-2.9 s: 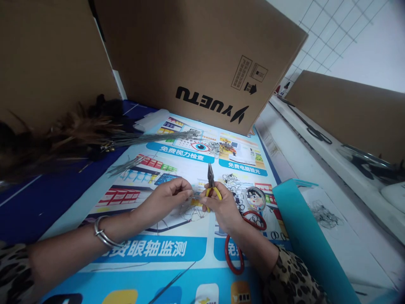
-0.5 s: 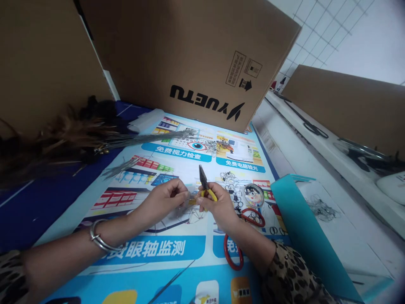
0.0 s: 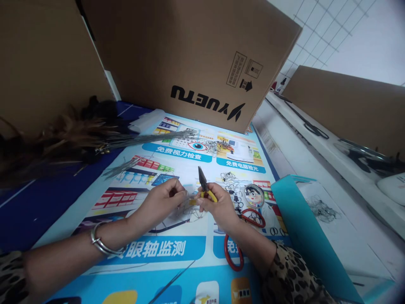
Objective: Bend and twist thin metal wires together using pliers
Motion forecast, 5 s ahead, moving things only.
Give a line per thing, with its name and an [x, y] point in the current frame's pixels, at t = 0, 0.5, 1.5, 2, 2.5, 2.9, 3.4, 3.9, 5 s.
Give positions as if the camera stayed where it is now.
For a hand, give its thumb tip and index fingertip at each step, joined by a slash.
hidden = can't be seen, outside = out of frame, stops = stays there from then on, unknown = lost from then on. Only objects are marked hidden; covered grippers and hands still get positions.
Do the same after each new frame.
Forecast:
left hand: [186, 194]/[183, 197] [188, 193]/[184, 195] [188, 194]/[186, 198] [189, 194]/[187, 199] [188, 192]/[186, 196] [187, 192]/[187, 196] [188, 193]/[189, 197] [188, 195]/[187, 197] [189, 198]/[191, 199]

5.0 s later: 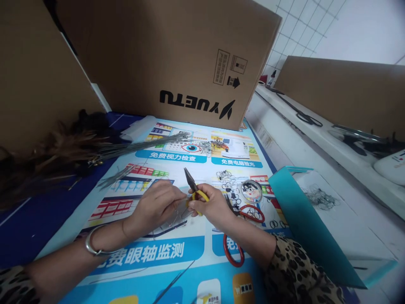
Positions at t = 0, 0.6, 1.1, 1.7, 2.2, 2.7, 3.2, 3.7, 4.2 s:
yellow-handled needle-nose pliers: [194, 188] [195, 189] [200, 193] [205, 205] [204, 208] stops
left hand: [183, 200]/[185, 200] [182, 195]/[184, 199] [178, 187]/[178, 192] [180, 190]/[181, 194] [179, 194]/[183, 198] [181, 196]/[182, 201] [180, 194]/[180, 200] stops
right hand: [189, 204]/[190, 193] [190, 204]/[190, 195] [196, 200]/[195, 192] [204, 212]/[201, 205] [204, 215]/[201, 211] [203, 217]/[202, 221] [204, 216]/[201, 216] [202, 221]/[200, 216] [201, 221]/[201, 211]

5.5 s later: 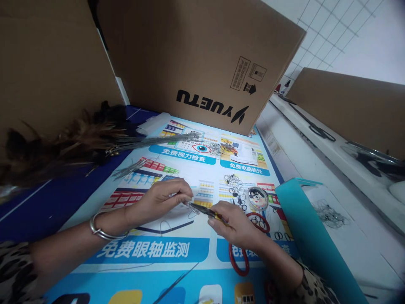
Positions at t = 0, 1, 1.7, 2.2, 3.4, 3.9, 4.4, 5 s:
yellow-handled needle-nose pliers: [212, 214] [212, 214] [217, 203] [201, 216] [203, 202] [198, 193] [202, 193] [205, 193]
thin wire piece with dark band: [183, 215] [183, 214] [183, 216] [180, 231] [179, 224] [175, 219] stops
left hand: [190, 194]/[190, 200] [189, 195]/[190, 200] [189, 195]/[189, 200] [188, 205]/[189, 208] [187, 209]/[188, 208] [184, 200]/[187, 203] [182, 200]/[186, 197] [181, 203]/[183, 204]
right hand: [210, 221]/[213, 222] [211, 221]/[212, 222] [214, 213]/[211, 212] [201, 220]/[195, 220] [195, 216]/[195, 206] [191, 206]/[192, 197] [196, 205]/[197, 196] [198, 204]/[198, 196]

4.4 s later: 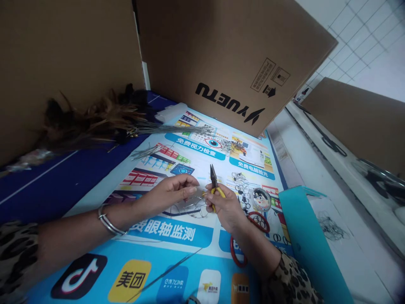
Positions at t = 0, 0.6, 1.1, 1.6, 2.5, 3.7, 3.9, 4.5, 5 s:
left hand: [196, 189]/[198, 187] [195, 192]/[195, 193] [195, 194]/[198, 195] [197, 197]/[198, 197] [194, 193]/[193, 193] stops
right hand: [208, 195]/[208, 188] [209, 195]/[209, 188] [209, 196]/[209, 190] [209, 196]/[209, 188] [207, 203]/[206, 195] [209, 198]/[207, 192] [212, 195]/[214, 184] [215, 196]/[208, 194] [204, 201]/[206, 200]

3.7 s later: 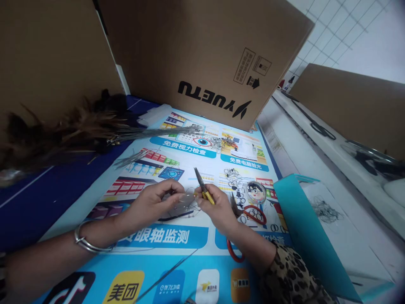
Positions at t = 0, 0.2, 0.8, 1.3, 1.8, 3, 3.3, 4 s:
left hand: [183, 194]/[182, 195] [183, 194]/[182, 194] [182, 192]/[182, 193] [183, 195]/[183, 195] [184, 194]/[184, 186] [185, 192]/[184, 185] [184, 194]/[188, 184] [185, 196]/[184, 203]
right hand: [198, 198]/[197, 192] [203, 193]/[204, 182] [205, 194]/[198, 193] [193, 201]/[196, 200] [198, 200]/[198, 195] [195, 203]/[193, 190] [200, 199]/[196, 200] [194, 205]/[187, 204]

